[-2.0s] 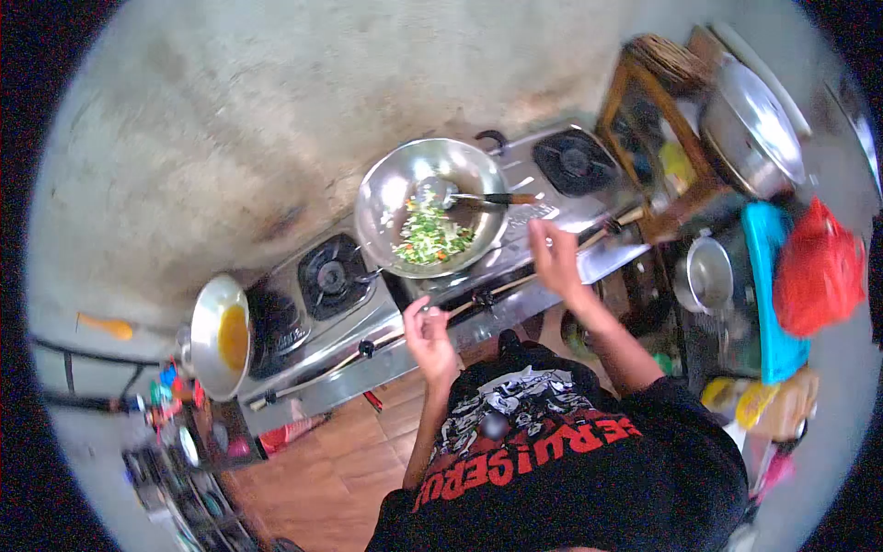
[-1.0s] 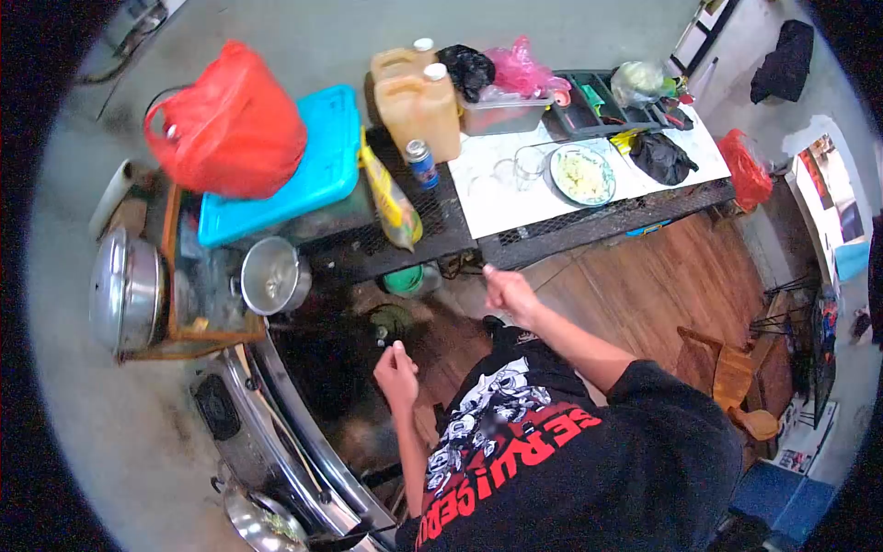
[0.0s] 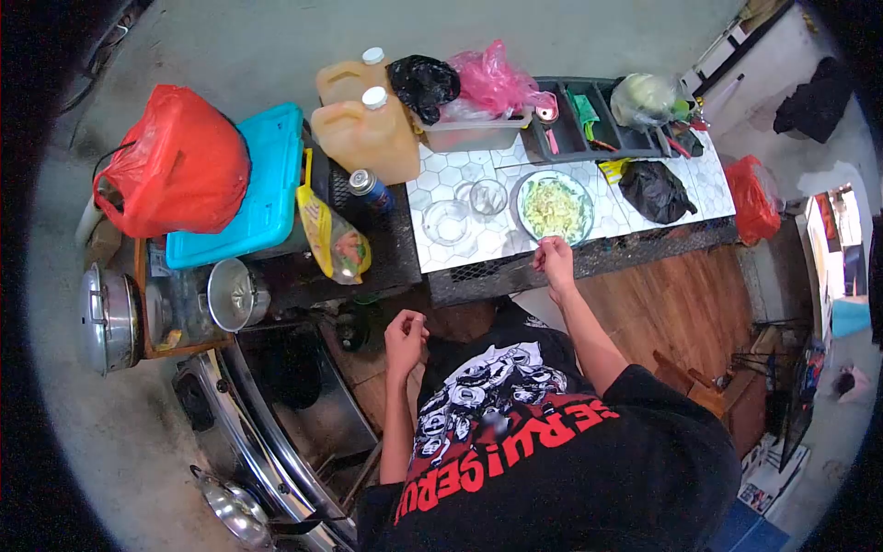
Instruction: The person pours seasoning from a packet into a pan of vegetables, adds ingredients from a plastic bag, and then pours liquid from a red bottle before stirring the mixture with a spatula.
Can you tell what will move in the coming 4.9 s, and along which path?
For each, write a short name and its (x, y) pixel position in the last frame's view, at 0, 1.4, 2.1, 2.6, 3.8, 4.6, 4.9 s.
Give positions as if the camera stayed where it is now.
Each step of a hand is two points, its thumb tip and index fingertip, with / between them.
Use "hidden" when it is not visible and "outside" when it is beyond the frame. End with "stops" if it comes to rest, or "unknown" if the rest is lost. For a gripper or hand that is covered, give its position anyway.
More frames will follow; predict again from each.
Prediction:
yellow seasoning packet: (614, 170) (616, 169) (572, 184) (277, 433) (210, 526) (219, 535) (219, 535)
left hand: (420, 312)/(425, 323) (474, 281)/(475, 284) (551, 228)/(550, 217) (317, 471)/(311, 466) outside (236, 549)/(238, 548) (234, 551)/(236, 549)
right hand: (544, 236)/(541, 249) (634, 163)/(635, 161) (603, 160)/(597, 151) (321, 448)/(309, 446) (205, 520)/(204, 517) (208, 530)/(204, 525) (207, 530)/(204, 525)

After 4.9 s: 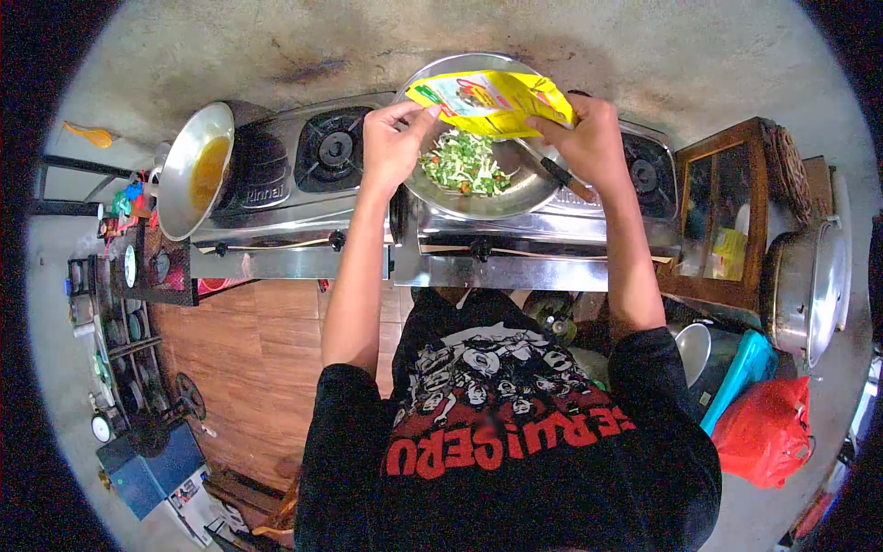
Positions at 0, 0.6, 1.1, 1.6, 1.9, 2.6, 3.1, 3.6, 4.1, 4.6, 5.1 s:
yellow seasoning packet: (490, 103) (512, 150) (357, 327) (354, 499) (360, 486) (396, 461) (401, 400) (387, 357) (354, 314) (465, 168) (502, 103)
left hand: (436, 111)/(435, 112) (469, 140)/(485, 122) (320, 403)/(311, 396) (348, 524)/(343, 523) (359, 505)/(351, 505) (395, 477)/(389, 480) (382, 418)/(373, 418) (360, 361)/(354, 356) (335, 318)/(327, 307) (448, 95)/(448, 96) (441, 122)/(441, 103)
right hand: (536, 122)/(544, 112) (538, 175)/(529, 161) (399, 277)/(382, 256) (346, 461)/(340, 463) (354, 458)/(348, 460) (393, 433)/(389, 433) (413, 386)/(407, 376) (393, 333)/(397, 324) (387, 302)/(381, 270) (479, 202)/(511, 161) (548, 113)/(560, 115)

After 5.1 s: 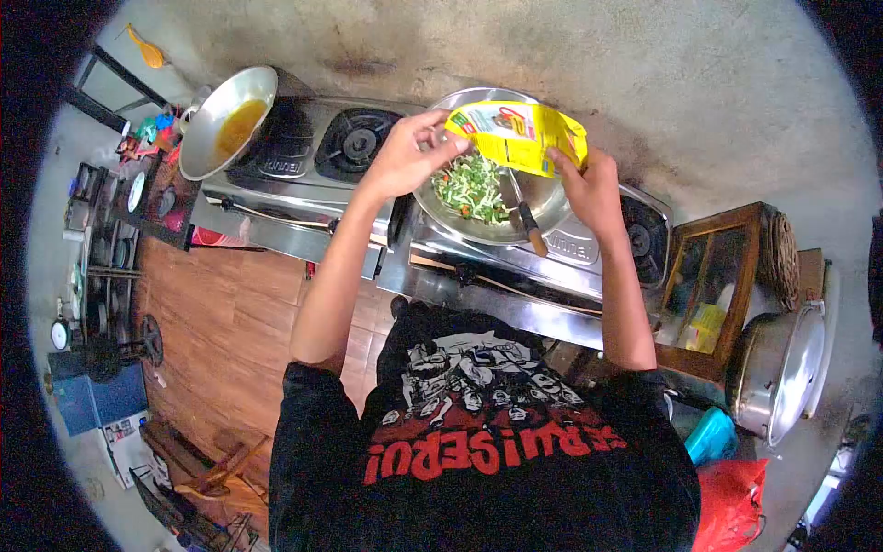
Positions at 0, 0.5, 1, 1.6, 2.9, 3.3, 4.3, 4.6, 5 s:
yellow seasoning packet: (516, 135) (498, 125) (481, 126) (487, 127) (501, 127) (512, 122) (483, 125) (488, 123) (503, 114)
left hand: (458, 138)/(464, 122) (457, 129)/(458, 135) (459, 142)/(453, 137) (465, 132)/(459, 133) (481, 125)/(477, 130) (499, 117)/(495, 121) (471, 128)/(468, 126) (477, 125)/(474, 124) (487, 109)/(482, 108)
right hand: (554, 153)/(565, 158) (542, 134)/(552, 128) (516, 125)/(527, 111) (528, 140)/(525, 120) (547, 145)/(543, 128) (561, 142)/(558, 128) (527, 136)/(522, 117) (532, 137)/(525, 120) (544, 134)/(539, 114)

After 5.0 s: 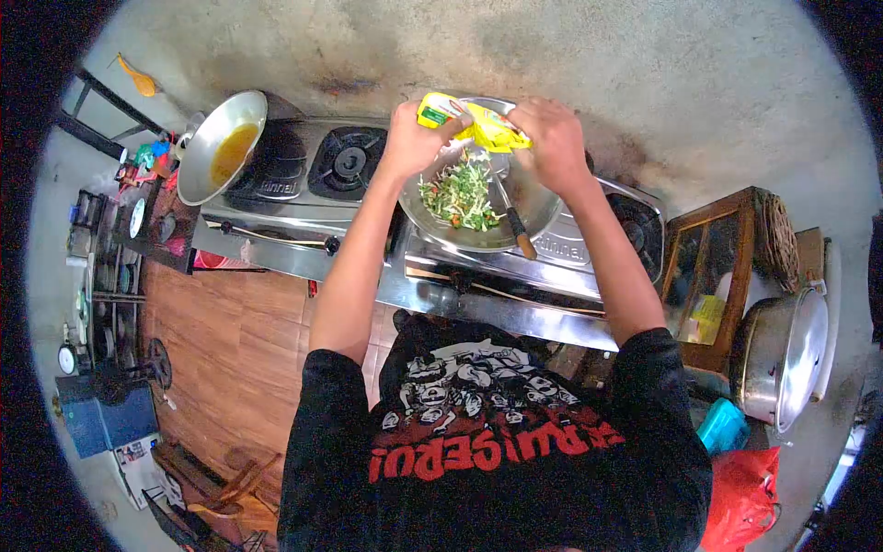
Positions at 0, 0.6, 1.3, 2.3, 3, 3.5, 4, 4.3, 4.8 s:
left hand: (462, 120)/(458, 120) (464, 133)/(460, 127) (468, 127)/(463, 127) (462, 130)/(453, 130) (484, 117)/(483, 109) (466, 128)/(459, 124) (475, 136)/(469, 128) (477, 131)/(471, 122) (457, 137)/(447, 129)

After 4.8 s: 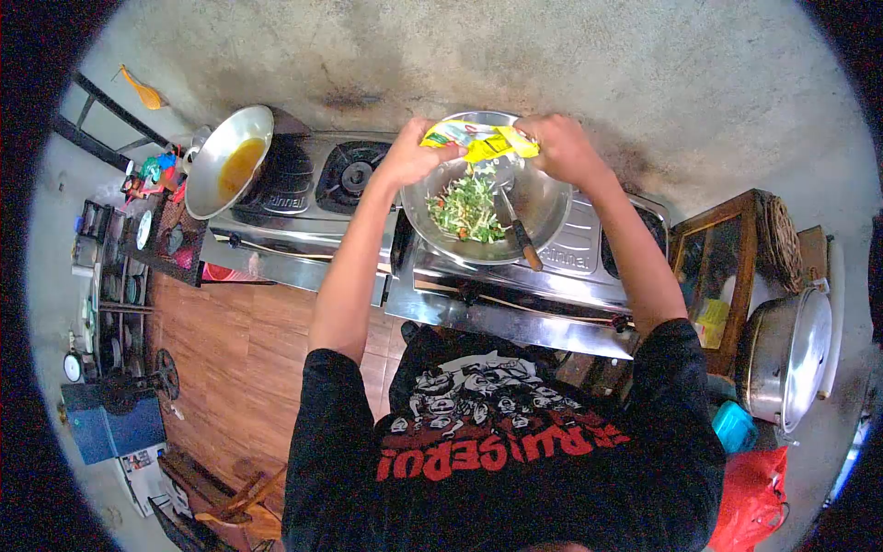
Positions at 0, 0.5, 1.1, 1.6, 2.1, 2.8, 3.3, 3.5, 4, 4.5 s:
yellow seasoning packet: (480, 141) (479, 143) (474, 144) (476, 154) (476, 158) (483, 156) (520, 154) (549, 191) (580, 471) outside
left hand: (463, 153)/(453, 145) (469, 143)/(462, 134) (466, 142)/(460, 136) (469, 162)/(464, 149) (464, 163)/(457, 149) (472, 157)/(469, 144) (480, 164)/(480, 145) (488, 109)/(489, 107) (604, 457)/(606, 450) outside
right hand: (532, 152)/(517, 137) (516, 156)/(503, 137) (519, 156)/(504, 138) (511, 163)/(506, 148) (514, 171)/(507, 154) (514, 177)/(515, 165) (518, 188)/(527, 182) (523, 203)/(539, 201) (559, 468)/(570, 447) outside

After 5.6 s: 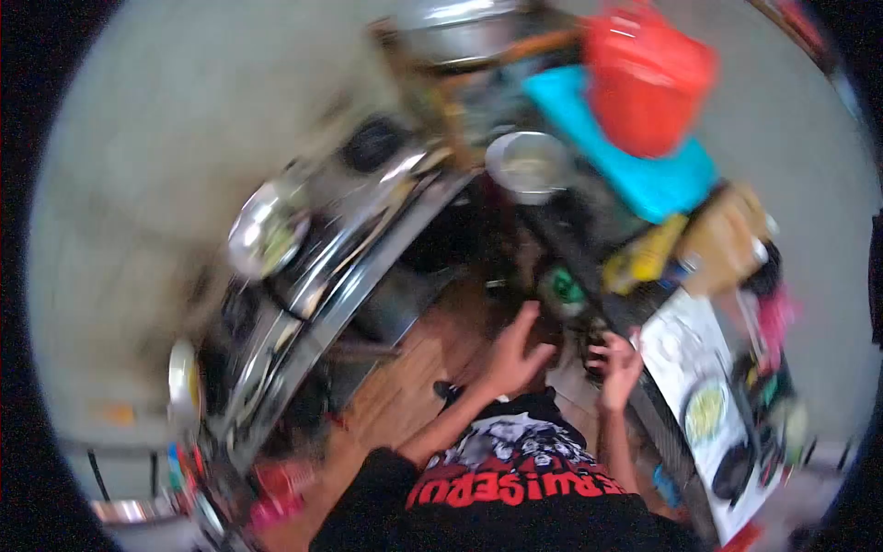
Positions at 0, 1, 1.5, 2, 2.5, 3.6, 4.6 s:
metal spatula with wooden handle: hidden (275, 216) (273, 178) (263, 208) (256, 212) (246, 222) (257, 218)
left hand: (547, 350)/(535, 309) (228, 305)/(239, 307) (225, 288)/(236, 295) (226, 288)/(236, 294) (233, 292)/(238, 301) stops
right hand: (619, 343)/(635, 328) (282, 206)/(287, 194) (269, 163)/(272, 154) (272, 186)/(269, 185) (259, 193)/(258, 193) (244, 194)/(242, 197) (261, 200)/(268, 196)

